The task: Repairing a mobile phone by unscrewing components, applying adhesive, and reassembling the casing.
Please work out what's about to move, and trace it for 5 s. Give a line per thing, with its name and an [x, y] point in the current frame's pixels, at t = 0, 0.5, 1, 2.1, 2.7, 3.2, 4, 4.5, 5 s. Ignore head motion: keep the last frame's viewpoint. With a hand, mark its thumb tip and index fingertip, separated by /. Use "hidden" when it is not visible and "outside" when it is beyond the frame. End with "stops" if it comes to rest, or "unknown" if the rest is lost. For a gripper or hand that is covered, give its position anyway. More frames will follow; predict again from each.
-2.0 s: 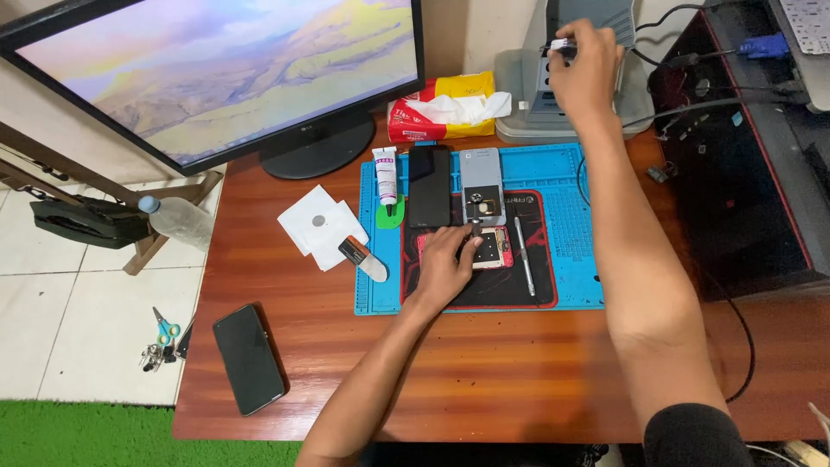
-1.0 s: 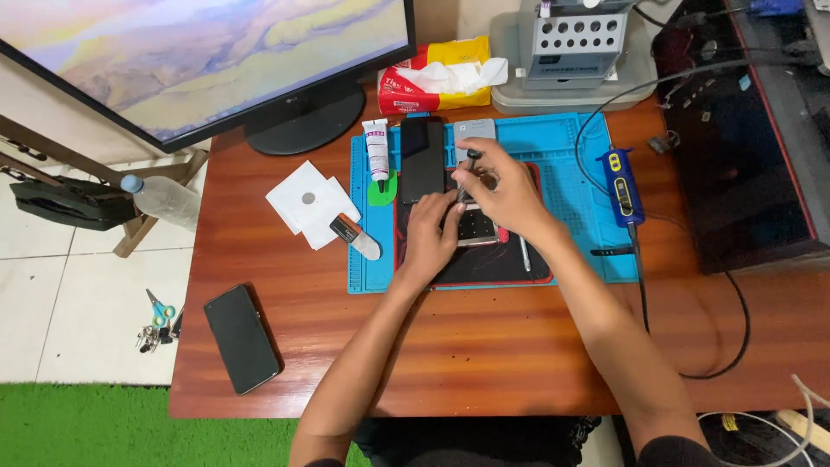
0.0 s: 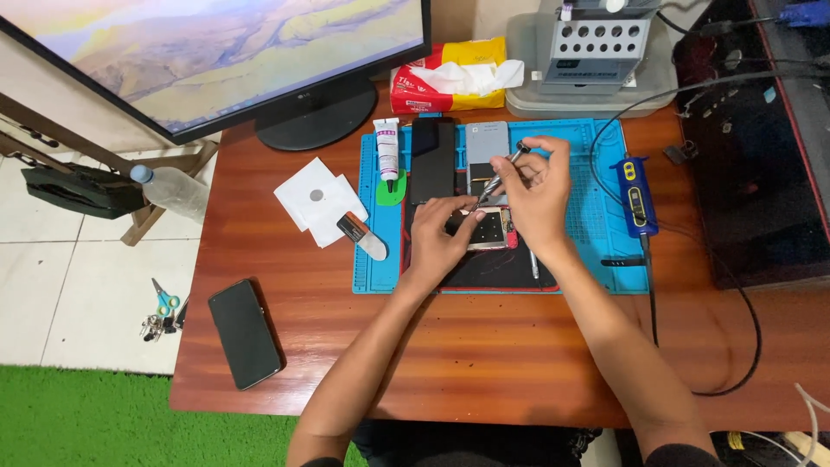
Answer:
slim precision screwdriver: [499, 178] [498, 178] [508, 172] [492, 169] [470, 186] [447, 202] [497, 189] [529, 206] [526, 211]
left hand: [479, 211]/[476, 197] [469, 206]/[469, 198] [474, 209]/[469, 204] [472, 210]/[466, 205] [420, 190]/[421, 188] [425, 217]/[427, 203] [437, 213]/[436, 208] [486, 243]/[484, 237] [487, 244]/[484, 238]
right hand: [500, 161]/[529, 141] [500, 160]/[528, 145] [522, 153]/[551, 137] [485, 175]/[517, 133] [465, 191]/[490, 152] [444, 217]/[447, 181] [495, 196]/[508, 158] [528, 209]/[546, 176] [523, 214]/[541, 183]

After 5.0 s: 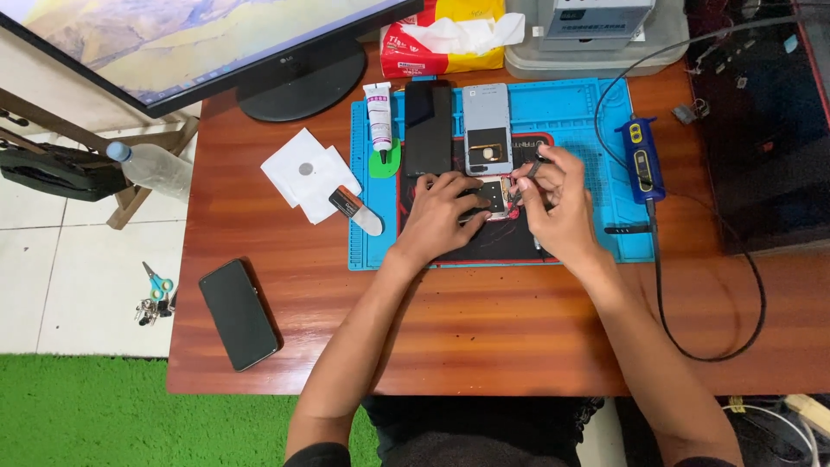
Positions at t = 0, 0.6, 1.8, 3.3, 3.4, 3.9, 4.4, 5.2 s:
slim precision screwdriver: [528, 178] [527, 184] [527, 185] [514, 176] [515, 176] [515, 180] [516, 172] [542, 165]
right hand: [525, 182]/[544, 147] [526, 187]/[541, 154] [520, 194]/[538, 162] [500, 192]/[516, 158] [500, 190]/[510, 152] [507, 195]/[517, 160] [506, 191]/[520, 150] [535, 167]/[540, 151]

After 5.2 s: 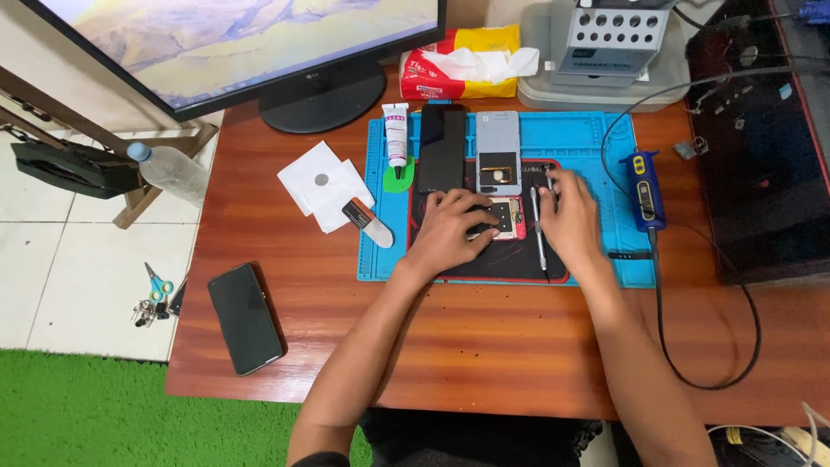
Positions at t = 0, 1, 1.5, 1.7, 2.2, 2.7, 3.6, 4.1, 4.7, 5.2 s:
white and purple adhesive tube: [396, 135] [396, 135] [396, 135] [396, 135] [396, 135] [394, 134] [524, 130] stops
small black tube cap: [398, 173] [398, 173] [398, 173] [398, 173] [393, 169] [388, 166] [465, 154] [464, 154] [457, 159] [457, 156]
left hand: [494, 232]/[494, 224] [497, 228]/[497, 223] [497, 228]/[496, 224] [491, 225]/[494, 224] [406, 149]/[393, 141] [404, 163]/[387, 151] [485, 172]/[484, 135] [467, 148]/[472, 162] [459, 150]/[458, 183] [466, 158]/[465, 151]
right hand: [543, 191]/[549, 175] [546, 198]/[542, 195] [545, 198]/[543, 195] [544, 199]/[542, 196] [542, 195]/[542, 184] [525, 141]/[526, 129] [527, 114]/[503, 123] [528, 109]/[507, 112] stops

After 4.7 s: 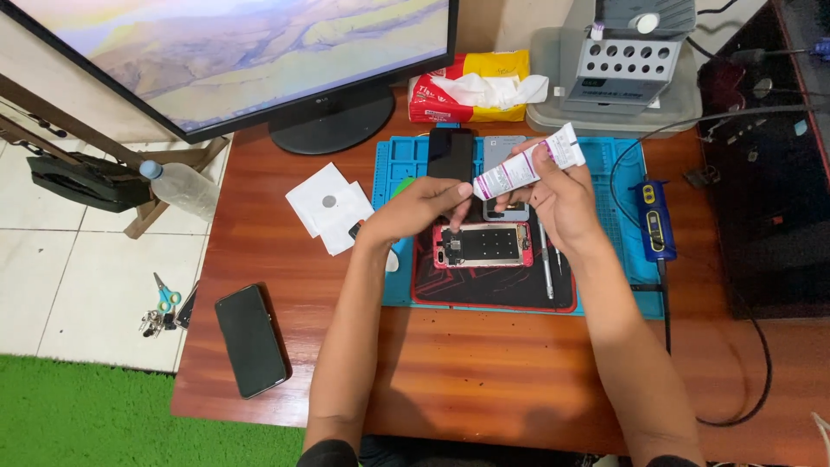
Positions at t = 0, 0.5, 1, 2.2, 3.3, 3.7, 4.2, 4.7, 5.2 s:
white and purple adhesive tube: [527, 165] [528, 162] [519, 166] [473, 208] [472, 211] [470, 214] [468, 218] [467, 218] [462, 228]
small black tube cap: [466, 193] [466, 187] [425, 167] [417, 177] stops
left hand: [468, 184]/[467, 217] [475, 191]/[474, 183] [427, 157]/[436, 177] [433, 172]/[431, 174] stops
right hand: [541, 150]/[516, 150] [535, 150]/[517, 149] [530, 155]/[511, 157] [469, 201]/[468, 211] [468, 201]/[467, 225] [465, 202]/[466, 232] [461, 206]/[466, 239] [460, 208]/[466, 233] [455, 221]/[462, 230]

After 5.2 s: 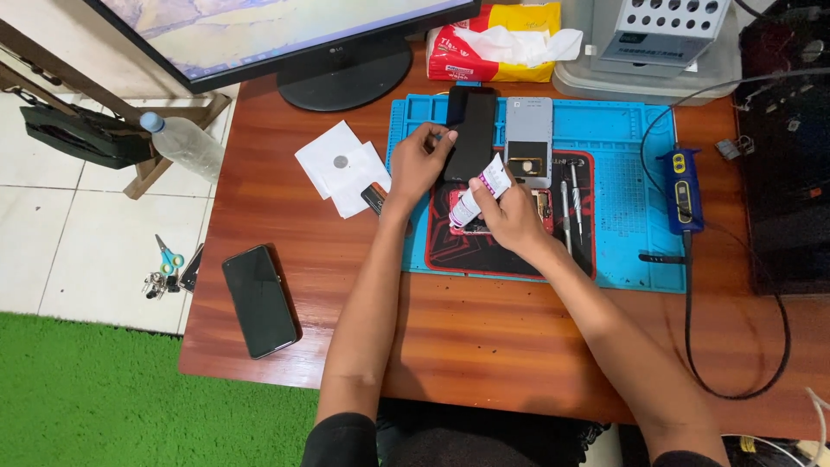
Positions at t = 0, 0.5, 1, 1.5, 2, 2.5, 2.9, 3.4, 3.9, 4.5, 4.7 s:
white and purple adhesive tube: [481, 192] [485, 197] [490, 201] [496, 203] [502, 204] [509, 203] [513, 203] [517, 205] [524, 208] [533, 207] [534, 207]
right hand: [475, 184]/[481, 194] [477, 189]/[481, 196] [481, 191]/[486, 200] [488, 192]/[491, 202] [494, 193]/[498, 199] [500, 195]/[503, 197] [505, 196]/[506, 196] [509, 198]/[512, 192] [518, 194]/[521, 198] [524, 197]/[529, 198] [524, 198]/[530, 200]

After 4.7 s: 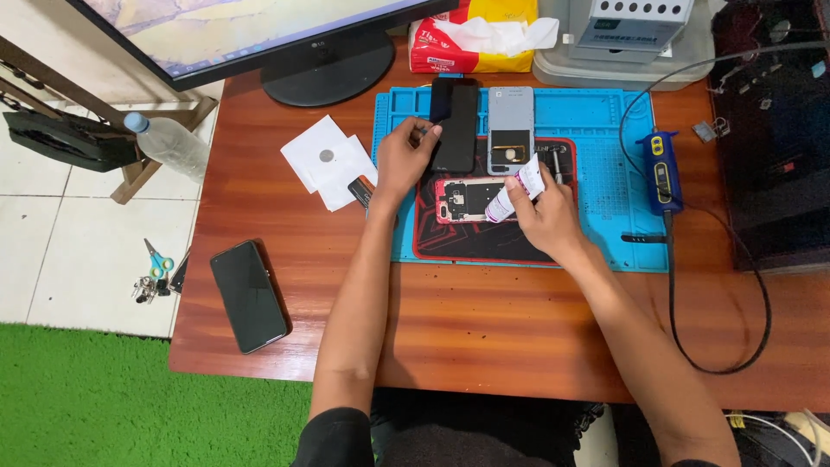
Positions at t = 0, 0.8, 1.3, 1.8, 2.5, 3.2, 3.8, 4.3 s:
white and purple adhesive tube: [516, 191] [527, 189] [532, 188] [540, 187] [558, 186] [567, 183] [569, 168] [567, 157]
right hand: [506, 182]/[512, 184] [516, 179]/[522, 189] [520, 176]/[527, 188] [527, 175]/[537, 188] [548, 170]/[559, 190] [556, 168]/[567, 191] [560, 154]/[569, 171] [565, 138]/[571, 160]

